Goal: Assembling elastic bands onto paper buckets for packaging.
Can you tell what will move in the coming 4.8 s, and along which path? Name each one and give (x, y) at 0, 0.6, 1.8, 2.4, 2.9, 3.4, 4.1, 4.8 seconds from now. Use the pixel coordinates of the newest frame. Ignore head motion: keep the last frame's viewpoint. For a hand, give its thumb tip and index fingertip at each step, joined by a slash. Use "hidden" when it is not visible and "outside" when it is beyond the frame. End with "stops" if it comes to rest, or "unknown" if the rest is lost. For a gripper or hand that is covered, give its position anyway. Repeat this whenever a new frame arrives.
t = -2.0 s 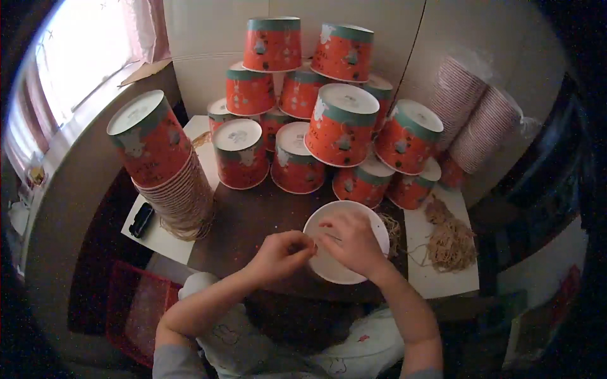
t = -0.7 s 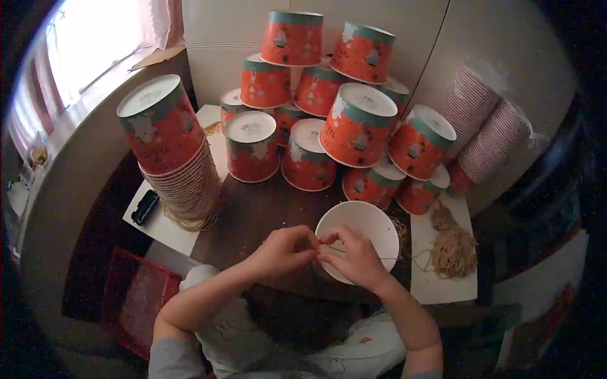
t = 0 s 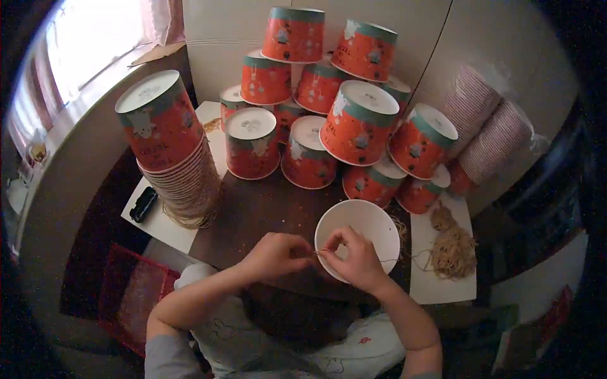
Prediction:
left hand: (308, 261)/(307, 252) (306, 254)/(310, 248) (318, 256)/(317, 255) (315, 250)/(313, 240) (312, 248)/(311, 235) (313, 248)/(312, 236) (322, 254)/(318, 250) (314, 246)/(312, 246)

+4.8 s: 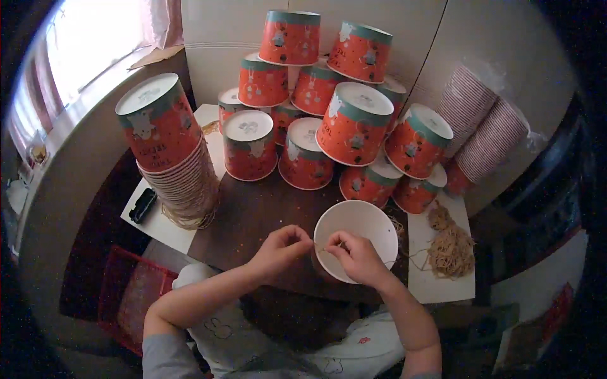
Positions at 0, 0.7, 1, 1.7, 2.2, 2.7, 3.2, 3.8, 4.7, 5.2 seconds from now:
orange paper bucket with white interior: (356, 241) (356, 241) (356, 241) (355, 244) (353, 245) (352, 244) (352, 241) (357, 265) (367, 264) (366, 264)
thin tan elastic cord: (330, 248) (329, 247) (327, 248) (330, 244) (331, 247) (412, 265) (420, 266) (365, 229) (326, 247) (331, 252)
left hand: (311, 245)/(309, 245) (310, 246)/(307, 246) (312, 253)/(312, 242) (311, 261)/(312, 254) (313, 264)/(313, 258) (343, 209)/(340, 192) (329, 209)/(332, 192) (338, 255)/(341, 240) (316, 256)/(314, 251) (317, 257)/(317, 248)
right hand: (330, 248)/(332, 245) (332, 248)/(332, 246) (326, 247)/(326, 244) (332, 236)/(342, 230) (329, 241)/(338, 235) (452, 232)/(441, 211) (519, 221)/(515, 198) (401, 211)/(375, 192) (329, 253)/(325, 235) (335, 257)/(334, 250)

